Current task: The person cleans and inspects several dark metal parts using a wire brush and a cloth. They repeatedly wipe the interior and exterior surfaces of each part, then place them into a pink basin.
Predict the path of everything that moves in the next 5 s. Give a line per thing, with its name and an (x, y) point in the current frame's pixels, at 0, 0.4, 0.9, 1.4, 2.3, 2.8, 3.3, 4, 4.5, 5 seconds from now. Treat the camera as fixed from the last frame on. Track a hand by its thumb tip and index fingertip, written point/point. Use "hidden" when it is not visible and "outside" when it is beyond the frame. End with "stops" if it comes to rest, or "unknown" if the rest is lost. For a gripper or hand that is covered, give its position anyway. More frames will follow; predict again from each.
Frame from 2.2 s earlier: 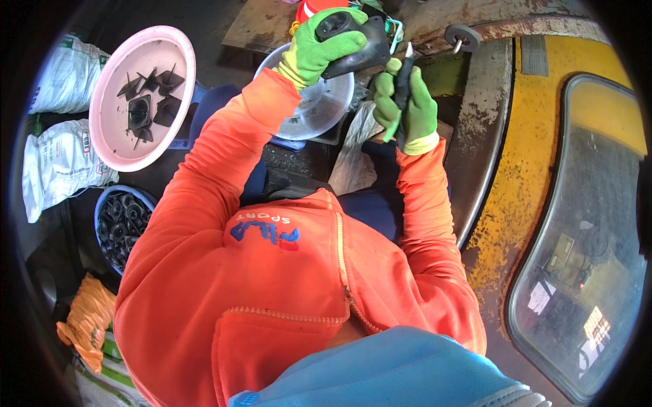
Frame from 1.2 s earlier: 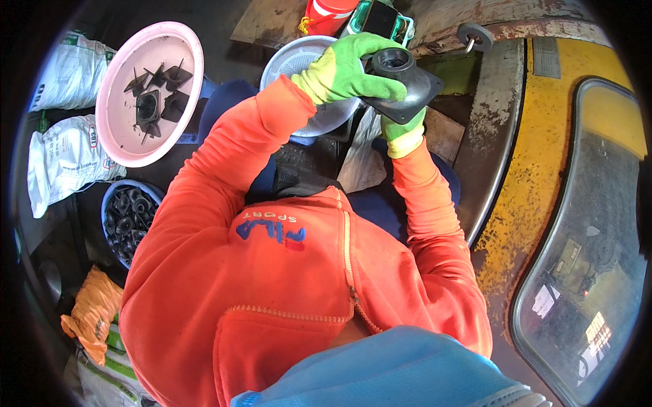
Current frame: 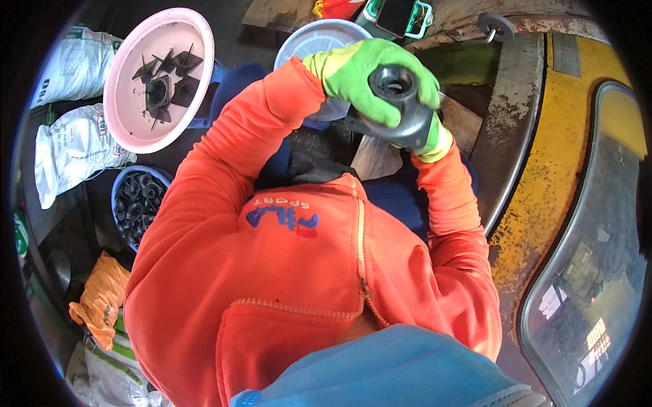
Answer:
black horn-shaped part with square flange: (395, 105) (401, 92) (379, 137) (412, 81) (396, 88) (408, 73) (403, 84) (417, 87) (410, 89) (403, 103)
left hand: (393, 123)/(424, 103) (405, 110)/(426, 79) (376, 146)/(421, 130) (422, 99)/(432, 64) (395, 113)/(419, 89) (421, 87)/(424, 52) (413, 101)/(422, 70) (394, 109)/(442, 71) (415, 104)/(428, 69) (404, 124)/(430, 93)
right hand: (361, 121)/(366, 79) (357, 120)/(373, 61) (359, 128)/(363, 82) (382, 72)/(399, 46) (380, 102)/(371, 85) (386, 61)/(392, 50) (367, 90)/(377, 61) (373, 94)/(382, 67) (376, 87)/(384, 64) (368, 121)/(373, 85)

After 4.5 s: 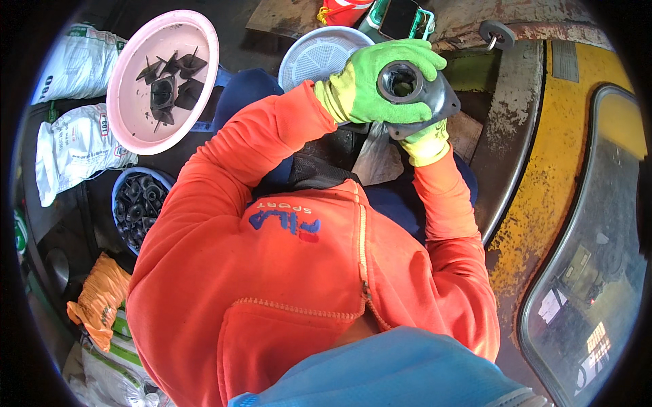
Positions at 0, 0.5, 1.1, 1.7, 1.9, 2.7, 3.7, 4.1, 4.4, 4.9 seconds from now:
black horn-shaped part with square flange: (414, 96) (406, 110) (394, 125) (406, 99) (402, 100) (397, 116) (389, 152) (352, 20) (356, 23) (397, 60)
small knife with black wrapped handle: hidden hidden hidden hidden hidden hidden hidden (429, 99) (437, 97) (439, 85)
left hand: (418, 111)/(431, 77) (408, 130)/(433, 100) (396, 145)/(427, 117) (409, 116)/(429, 86) (405, 120)/(427, 92) (391, 137)/(432, 107) (374, 176)/(414, 155) (390, 31)/(398, 8) (415, 50)/(413, 36) (407, 63)/(408, 32)
right hand: (380, 94)/(388, 71) (372, 127)/(378, 92) (369, 139)/(368, 97) (370, 105)/(377, 76) (368, 117)/(372, 85) (361, 122)/(370, 84) (391, 136)/(365, 135) (452, 74)/(421, 81) (462, 73)/(433, 65) (445, 69)/(430, 59)

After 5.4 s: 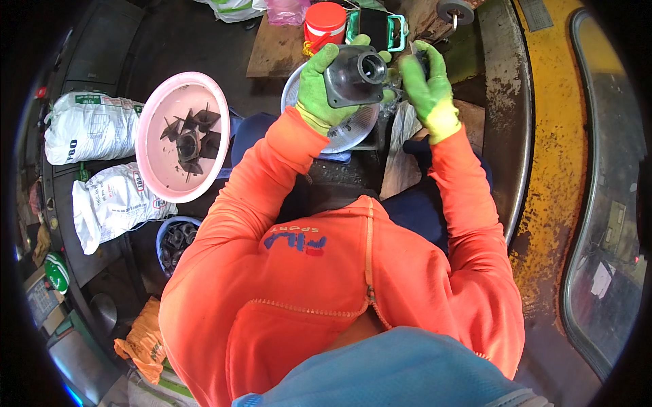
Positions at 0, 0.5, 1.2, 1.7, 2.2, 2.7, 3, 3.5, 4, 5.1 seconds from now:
black horn-shaped part with square flange: (354, 75) (341, 76) (336, 66) (356, 72) (383, 81) (344, 76) (340, 79) (334, 74) (349, 78) (353, 79)
small knife with black wrapped handle: (421, 71) (388, 81) (373, 92) (401, 136) (425, 85) (388, 81) (378, 82) (367, 95) (394, 143) (390, 141)
left hand: (326, 45)/(369, 45) (329, 53)/(363, 49) (334, 72)/(349, 25) (362, 93)/(353, 33) (359, 93)/(377, 43) (326, 51)/(363, 51) (326, 61)/(362, 47) (330, 81)/(347, 24) (359, 105)/(341, 22) (362, 104)/(356, 30)
right hand: (401, 61)/(404, 48) (385, 86)/(379, 68) (369, 96)/(357, 93) (390, 96)/(369, 111) (403, 85)/(396, 63) (394, 82)/(388, 67) (380, 88)/(378, 71) (364, 106)/(357, 93) (378, 109)/(360, 122) (372, 95)/(358, 76)

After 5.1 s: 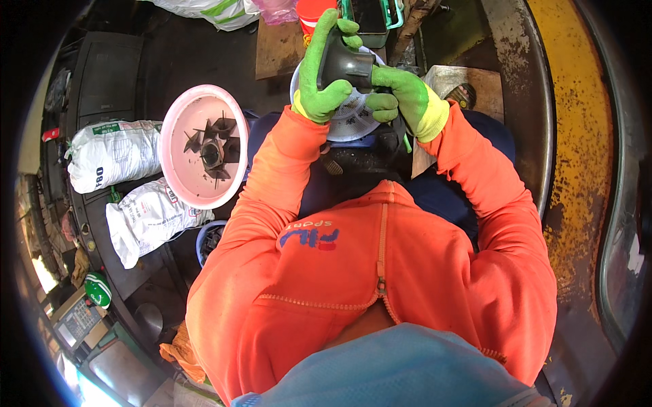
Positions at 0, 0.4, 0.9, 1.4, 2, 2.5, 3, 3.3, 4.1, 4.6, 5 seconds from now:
black horn-shaped part with square flange: (343, 63) (354, 70) (342, 61) (342, 63) (325, 52) (333, 56) (349, 56) (379, 41) (376, 54) (342, 53) (370, 68)
small knife with black wrapped handle: (399, 120) (404, 52) (446, 51) (392, 76) (406, 71) (400, 51) (400, 67) (416, 84) (428, 72) hidden hidden
left hand: (357, 87)/(336, 15) (337, 50)/(370, 36) (305, 29)/(375, 24) (318, 34)/(353, 24) (290, 35)/(335, 15) (305, 43)/(339, 10) (314, 28)/(356, 23) (348, 42)/(345, 22) (374, 66)/(373, 31) (373, 63)/(359, 35) (392, 85)/(369, 44)
right hand: (371, 76)/(354, 60) (375, 63)/(382, 31) (434, 25)/(427, 12) (390, 75)/(368, 51) (400, 59)/(389, 47) (399, 53)/(392, 37) (376, 71)/(387, 41) (405, 38)/(397, 39) (410, 41)/(397, 40) (377, 71)/(372, 61) (394, 67)/(374, 52)

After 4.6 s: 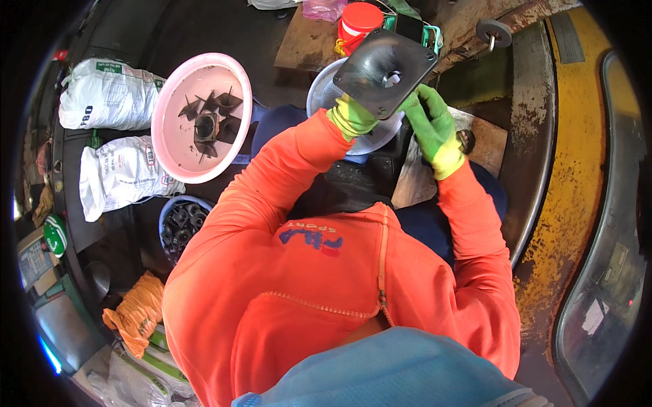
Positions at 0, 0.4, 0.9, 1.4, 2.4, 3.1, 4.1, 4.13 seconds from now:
black horn-shaped part with square flange: (386, 73) (405, 97) (400, 101) (400, 103) (411, 106) (390, 69) (345, 191) (350, 197)
left hand: (411, 93)/(409, 63) (419, 119)/(413, 74) (413, 108)/(415, 72) (415, 109)/(418, 66) (413, 118)/(414, 68) (407, 90)/(410, 61) (374, 205)/(371, 165) (375, 217)/(377, 170)
right hand: (408, 101)/(406, 90) (425, 103)/(413, 82) (393, 117)/(405, 80) (405, 115)/(402, 97) (420, 89)/(404, 86) (450, 68)/(428, 73) (412, 190)/(401, 174) (408, 194)/(399, 178)

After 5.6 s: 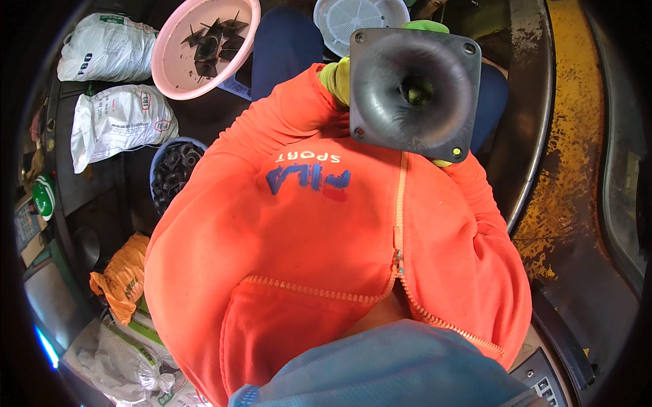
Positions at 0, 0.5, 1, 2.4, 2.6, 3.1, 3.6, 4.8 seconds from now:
black horn-shaped part with square flange: (415, 94) (411, 106) (402, 51) (426, 62) (423, 70) (423, 106) (432, 69) (413, 111)
left hand: (400, 98)/(423, 54) (399, 94)/(424, 55) (385, 71)/(414, 30) (432, 105)/(446, 57) (426, 108)/(447, 61) (390, 124)/(424, 91) (406, 83)/(432, 60) (394, 105)/(418, 79)
right hand: (412, 81)/(393, 63) (411, 74)/(399, 52) (412, 53)/(397, 28) (398, 65)/(408, 42) (415, 83)/(413, 61) (425, 87)/(417, 68) (426, 65)/(420, 46) (412, 79)/(404, 63)

